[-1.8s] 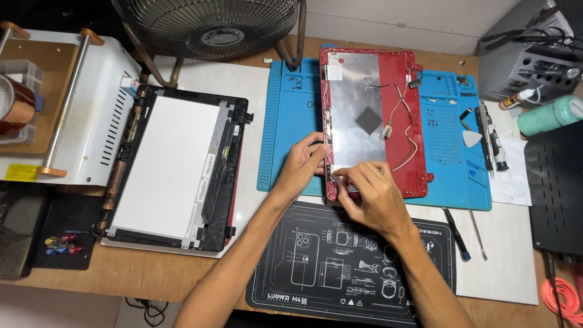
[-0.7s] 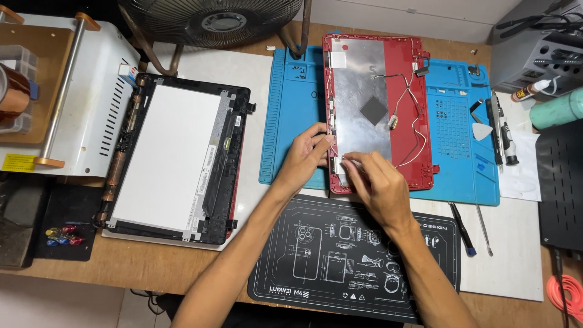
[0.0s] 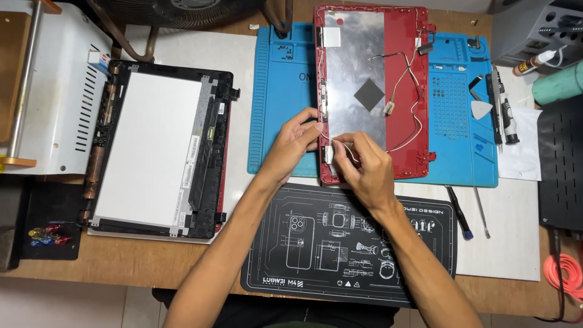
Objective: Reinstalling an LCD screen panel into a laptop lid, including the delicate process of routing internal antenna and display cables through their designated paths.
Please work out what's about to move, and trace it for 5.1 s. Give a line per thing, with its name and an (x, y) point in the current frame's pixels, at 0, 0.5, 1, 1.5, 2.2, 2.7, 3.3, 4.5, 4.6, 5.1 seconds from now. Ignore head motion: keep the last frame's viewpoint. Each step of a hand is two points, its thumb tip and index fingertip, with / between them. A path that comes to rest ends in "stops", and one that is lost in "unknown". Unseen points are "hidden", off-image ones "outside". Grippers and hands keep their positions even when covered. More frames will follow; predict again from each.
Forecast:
white antenna cable: (401, 147) (400, 147) (401, 147) (401, 147) (395, 141) (394, 137) (395, 135) (401, 139) stops
left hand: (324, 125)/(329, 118) (327, 132)/(332, 119) (326, 132)/(333, 117) (325, 132)/(331, 117) (320, 122)/(325, 105) (325, 140)/(324, 102) (324, 138)/(321, 100) stops
right hand: (337, 144)/(336, 144) (335, 143)/(335, 144) (332, 147)/(330, 146) (327, 152)/(327, 151) (330, 154)/(327, 150) (327, 164)/(332, 156) (332, 163)/(335, 162) (340, 168)/(337, 168) (340, 166)/(337, 167) (337, 165)/(336, 164)

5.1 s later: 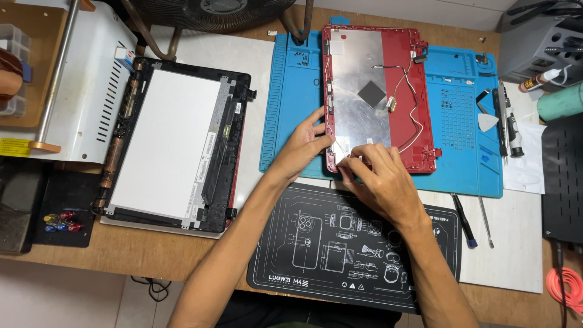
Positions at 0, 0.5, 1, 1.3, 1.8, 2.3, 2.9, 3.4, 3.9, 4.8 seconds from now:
white antenna cable: (409, 145) (411, 144) (409, 143) (411, 147) (411, 145) (411, 147) (411, 146) (411, 148) (407, 158) (405, 158)
left hand: (337, 140)/(337, 101) (337, 140)/(337, 102) (331, 143)/(334, 108) (332, 145)/(335, 107) (333, 144)/(335, 106) (332, 144)/(333, 108) (332, 145)/(333, 107) (331, 140)/(335, 108) (318, 134)/(326, 108) (318, 166)/(333, 154)
right hand: (348, 167)/(347, 166) (347, 163)/(349, 163) (345, 163)/(343, 164) (344, 165)/(341, 164) (341, 160)/(339, 161) (340, 159)/(337, 157) (339, 160)/(336, 158) (339, 162)/(338, 163) (335, 163)/(331, 163) (339, 168)/(332, 163)

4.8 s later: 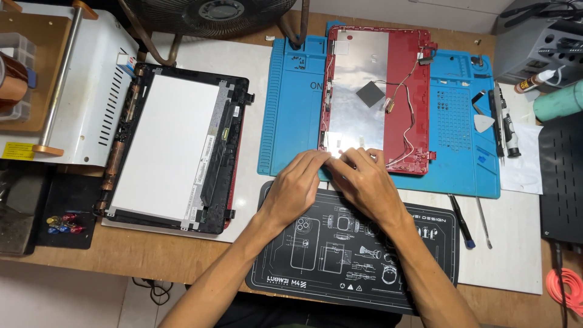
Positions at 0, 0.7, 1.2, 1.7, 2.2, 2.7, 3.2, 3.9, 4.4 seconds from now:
right hand: (336, 170)/(330, 166) (337, 174)/(334, 170) (340, 165)/(339, 162) (341, 174)/(337, 167) (351, 165)/(342, 157) (343, 171)/(345, 168) (339, 164)/(342, 162) stops

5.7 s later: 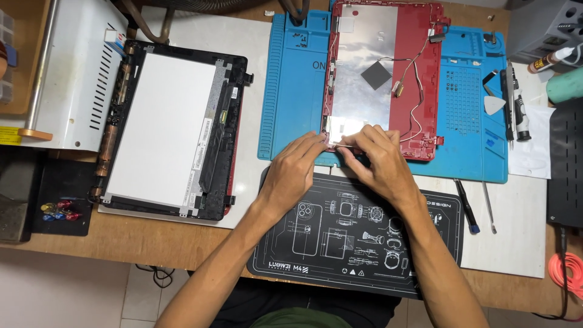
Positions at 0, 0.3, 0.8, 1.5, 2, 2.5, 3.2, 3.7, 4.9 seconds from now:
left hand: (311, 156)/(328, 147) (311, 157)/(329, 148) (311, 157)/(329, 147) (312, 157)/(329, 148) (308, 155)/(327, 149) (302, 152)/(324, 138) (308, 154)/(329, 142) (311, 148)/(334, 132) (310, 149)/(331, 136)
right hand: (341, 151)/(343, 147) (339, 151)/(343, 148) (341, 148)/(341, 145) (343, 151)/(343, 147) (335, 153)/(336, 151) (333, 154)/(336, 156) (334, 155)/(340, 159) (333, 157)/(338, 160) (339, 150)/(338, 146)

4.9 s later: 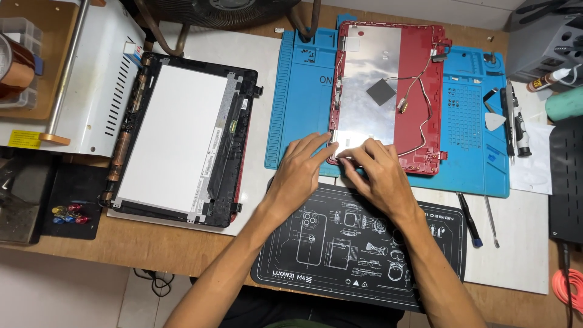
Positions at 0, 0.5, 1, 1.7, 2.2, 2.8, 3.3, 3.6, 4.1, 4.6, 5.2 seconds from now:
white antenna cable: (411, 151) (410, 152) (407, 155) (407, 153) (407, 153) (408, 151) (410, 150) (411, 151) (420, 137) stops
left hand: (316, 159)/(337, 148) (312, 159)/(336, 147) (310, 158)/(337, 143) (309, 159)/(333, 146) (310, 160)/(333, 149) (312, 160)/(331, 157) stops
right hand: (344, 161)/(344, 157) (346, 161)/(345, 159) (341, 162)/(338, 159) (339, 160)/(340, 156) (337, 159)/(339, 157) (337, 163)/(336, 162) (345, 165)/(346, 163) (346, 165)/(349, 165) (364, 167)/(367, 161) (370, 164)/(372, 159) (368, 173)/(374, 165)

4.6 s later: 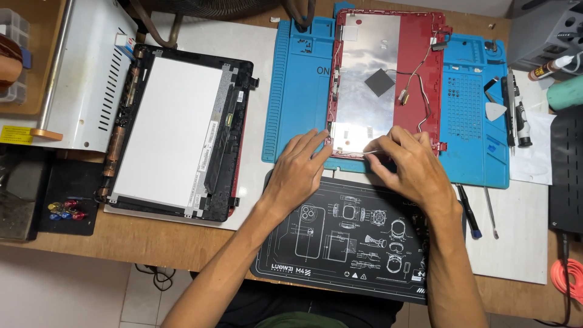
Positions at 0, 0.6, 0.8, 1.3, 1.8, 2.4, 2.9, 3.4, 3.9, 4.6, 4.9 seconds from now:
left hand: (317, 157)/(331, 151) (317, 157)/(331, 151) (317, 158)/(331, 152) (317, 158)/(331, 152) (316, 159)/(336, 152) (318, 158)/(334, 155) (317, 158)/(335, 154) (319, 153)/(334, 153) (355, 5)/outside (332, 35)/(333, 26) (381, 5)/outside
right hand: (369, 157)/(371, 151) (367, 166)/(373, 157) (364, 166)/(370, 159) (359, 158)/(362, 154) (359, 158)/(361, 156) (356, 156)/(359, 155) (370, 156)/(368, 151) (372, 165)/(369, 161) (367, 168)/(367, 164) stops

